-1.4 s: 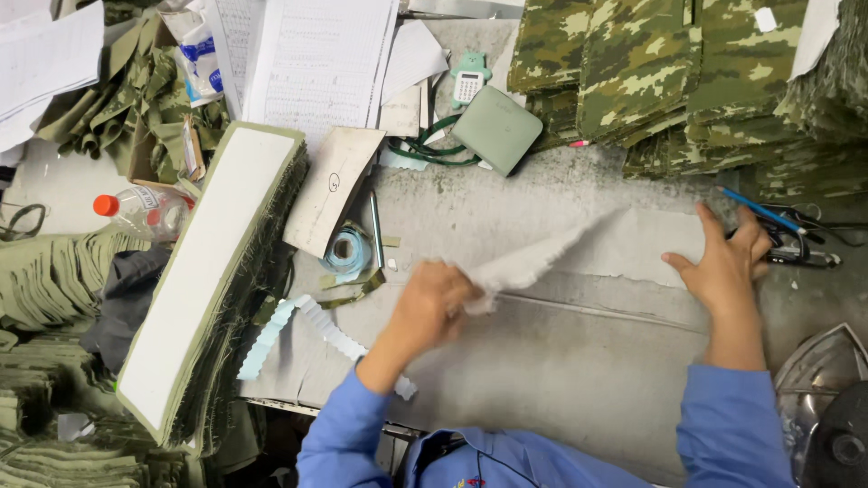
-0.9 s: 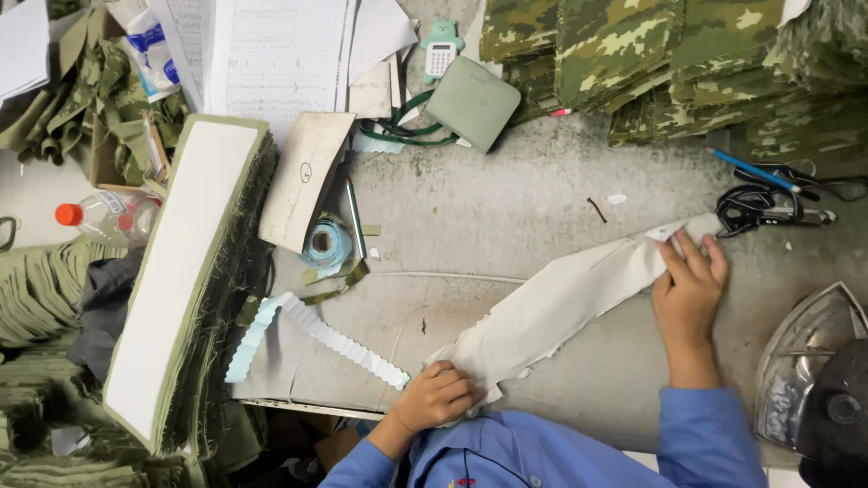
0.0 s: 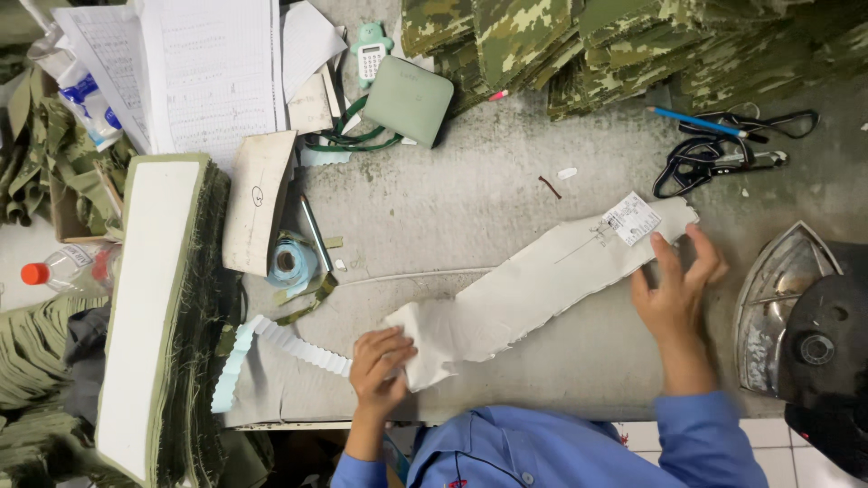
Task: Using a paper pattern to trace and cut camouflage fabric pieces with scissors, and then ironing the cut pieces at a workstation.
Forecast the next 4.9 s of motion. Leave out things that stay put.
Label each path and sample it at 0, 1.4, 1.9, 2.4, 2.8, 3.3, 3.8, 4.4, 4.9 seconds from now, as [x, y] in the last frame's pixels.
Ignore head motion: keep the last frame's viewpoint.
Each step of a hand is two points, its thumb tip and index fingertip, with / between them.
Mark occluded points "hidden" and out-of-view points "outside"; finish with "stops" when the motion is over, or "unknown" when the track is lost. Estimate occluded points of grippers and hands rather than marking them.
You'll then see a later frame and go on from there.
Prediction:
pale grey cloth strip: [542, 281] [508, 154] stops
camouflage fabric piece with white backing: [152, 312] [152, 312] [152, 312] [139, 307] [138, 413] [489, 312] [510, 304] [480, 321] [478, 319]
pale blue scalloped label strip: [264, 328] [264, 328] [249, 338] [235, 350] stops
small white sticker: hidden hidden hidden hidden hidden [340, 350] [340, 350] [356, 361] [348, 346]
left hand: [406, 372]/[413, 359] [359, 328]/[360, 321] [119, 430]/[86, 441] [99, 431]/[47, 437] outside [359, 395]/[356, 390] [365, 361]/[363, 356] [362, 366]/[364, 363] [355, 360]/[358, 355]
right hand: [652, 268]/[651, 245] [552, 227]/[557, 206] [321, 425]/[300, 393] [272, 426]/[265, 373] [293, 397]/[255, 417] [613, 329]/[594, 308] [429, 367]/[420, 360] [357, 353]/[359, 357] [353, 346]/[350, 348]

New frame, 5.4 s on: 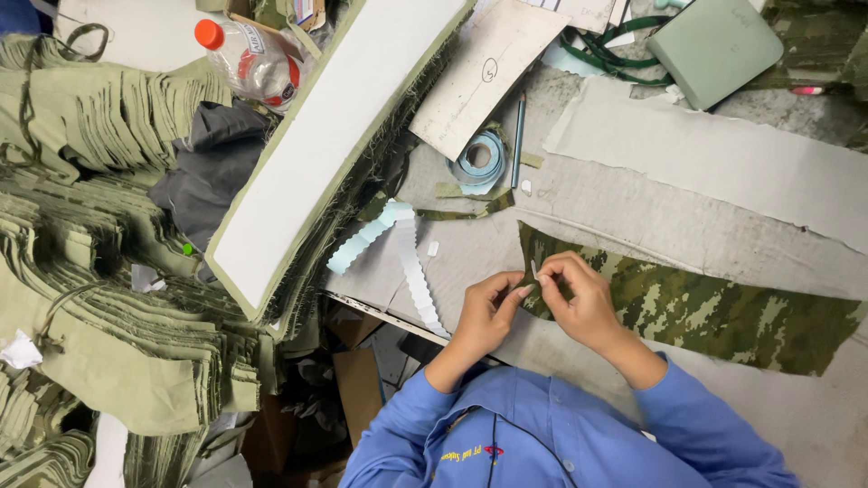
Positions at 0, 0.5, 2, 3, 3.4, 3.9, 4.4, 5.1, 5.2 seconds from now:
camouflage fabric piece with white backing: [692, 309] [686, 308] [685, 320] [633, 335] [659, 319] stops
cream paper pattern marked 5: [486, 77] [486, 77] [486, 77] [486, 77] [499, 50] [651, 280] [660, 366] [640, 344] [640, 345]
small white sticker: [536, 272] [532, 267] [578, 285] hidden hidden hidden hidden hidden hidden
left hand: [528, 292]/[532, 291] [526, 291]/[533, 285] [501, 312]/[519, 300] [508, 133]/[441, 83] [519, 117]/[444, 91] [690, 300]/[785, 264] [616, 415]/[715, 360] [629, 386]/[651, 354] [629, 385]/[652, 353]
right hand: [545, 280]/[541, 283] [540, 281]/[537, 278] [582, 310]/[579, 278] [758, 336]/[788, 336] [760, 330]/[783, 334] [719, 435]/outside [748, 455]/[793, 403] [689, 401]/[737, 378] [688, 401]/[737, 378]

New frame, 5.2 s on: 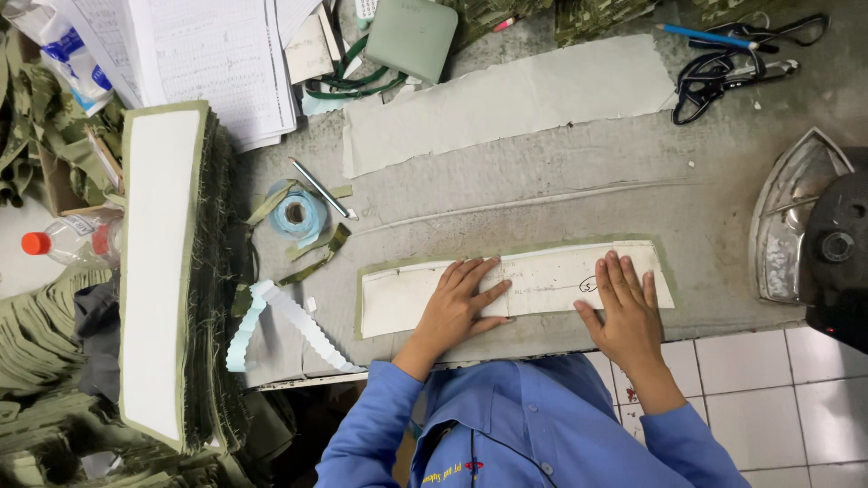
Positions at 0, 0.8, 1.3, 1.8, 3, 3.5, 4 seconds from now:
black thread snips on a lanyard: [749, 73] [749, 73] [749, 73] [749, 73] [695, 127] outside [528, 108]
bright blue pencil: [715, 38] [715, 38] [715, 38] [715, 38] [715, 38] [728, 75] hidden
left hand: [510, 327]/[512, 291] [462, 318]/[408, 286] [453, 311]/[400, 281] [459, 314]/[406, 278] [505, 313]/[514, 287] [505, 314]/[511, 291] [485, 315]/[465, 288]
right hand: [576, 310]/[598, 269] [589, 308]/[610, 264] [586, 310]/[611, 263] [581, 308]/[605, 265] [676, 158]/[699, 150] outside [532, 163]/[491, 126]

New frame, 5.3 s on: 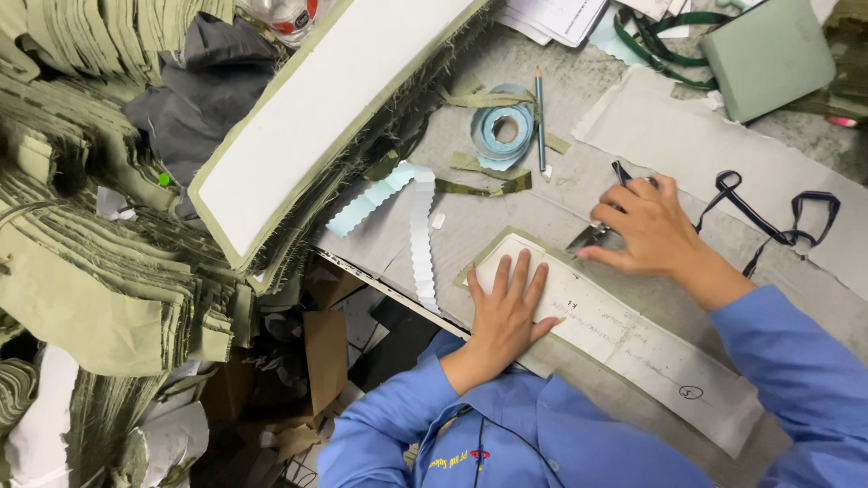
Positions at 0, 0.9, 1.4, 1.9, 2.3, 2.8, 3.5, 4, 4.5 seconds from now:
camouflage fabric piece with white backing: [631, 309] [631, 309] [631, 309] [631, 309] [598, 292] [594, 292] [627, 328] stops
black thread snips on a lanyard: [597, 237] [748, 347] [800, 317] [818, 312] stops
steam iron with black handle: outside outside outside [820, 461] [696, 406] [636, 334] [590, 296] [608, 322] [571, 281]
left hand: [558, 329]/[545, 273] [711, 365]/[709, 366] [707, 377]/[714, 374] [696, 377]/[710, 374] [642, 345]/[662, 344] [561, 297]/[591, 297] [530, 278]/[526, 271] [535, 253]/[540, 247] [549, 202]/[557, 200]
right hand: [580, 261]/[602, 228] [730, 375]/[751, 348] [790, 384]/[803, 330] outside [758, 451]/[786, 409] [667, 375]/[683, 328] [596, 323]/[604, 277] [609, 350]/[626, 307] [568, 305]/[576, 262]

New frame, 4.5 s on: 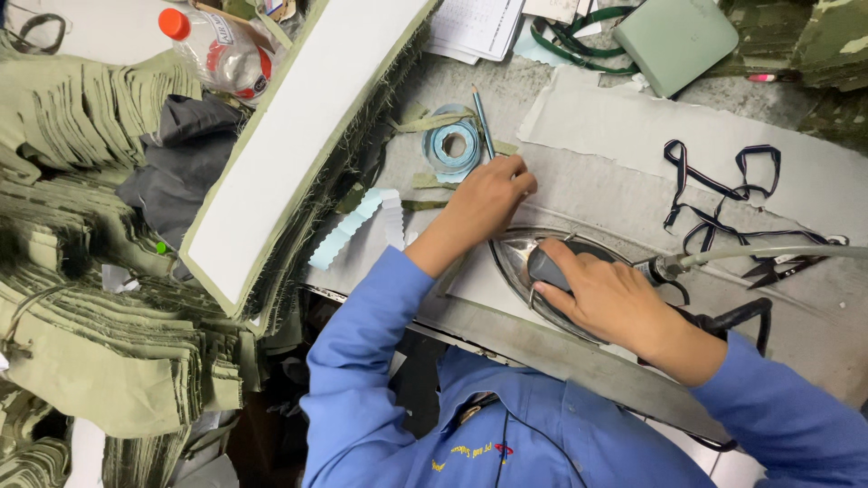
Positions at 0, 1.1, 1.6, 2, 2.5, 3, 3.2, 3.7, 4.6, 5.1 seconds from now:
camouflage fabric piece with white backing: [522, 319] [522, 319] [522, 319] [522, 319] [633, 331] [734, 262] [724, 192] [686, 149] stops
camouflage fabric piece with white backing: [301, 136] [301, 136] [301, 136] [301, 136] [301, 136] [301, 136] [301, 136] [301, 136] [353, 164] [631, 313]
cream paper pattern marked 5: [522, 301] [522, 301] [522, 301] [612, 305] [671, 264] stops
black thread snips on a lanyard: [793, 260] [793, 260] [803, 257] [813, 270] stops
steam iron with black handle: [563, 275] hidden outside stops
small white sticker: hidden hidden hidden hidden hidden [860, 264] [790, 204] [766, 177] stops
left hand: [519, 206]/[525, 202] [537, 291]/[527, 267] [483, 282]/[468, 267] [502, 334]/[502, 312] [499, 276]/[480, 241] [592, 246]/[618, 231] [606, 133]/[593, 126] [547, 142]/[535, 122] [356, 285]/[363, 303] [499, 321]/[498, 323]

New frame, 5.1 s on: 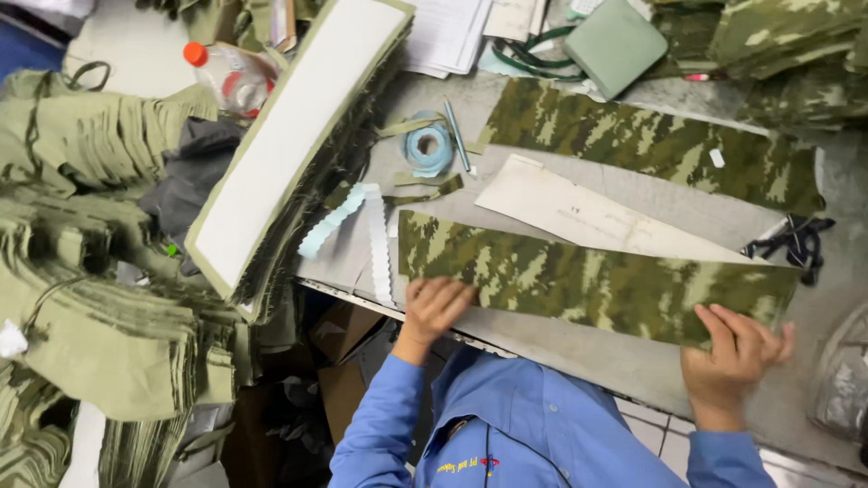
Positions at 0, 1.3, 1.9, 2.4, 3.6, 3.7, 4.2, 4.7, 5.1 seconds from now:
camouflage fabric piece with white backing: [597, 282] [586, 310] [599, 310] stops
cream paper pattern marked 5: [617, 228] [617, 228] [643, 242] [587, 315] [584, 318] [581, 316] stops
black thread snips on a lanyard: [773, 239] [773, 239] [773, 239] [773, 239] [739, 232] [695, 211] [507, 226] [501, 228] [494, 230]
left hand: [474, 294]/[473, 294] [457, 248]/[443, 248] [515, 181]/[506, 180] [452, 270]/[443, 266] [452, 267]/[452, 264] [450, 267]/[450, 263] stops
right hand: [720, 332]/[699, 322] [743, 351]/[755, 361] [808, 324]/[813, 302] [725, 382]/[729, 367] [734, 258]/[745, 217] [706, 224]/[706, 217] [497, 244]/[517, 217] [493, 244]/[507, 217] [487, 248]/[499, 221]

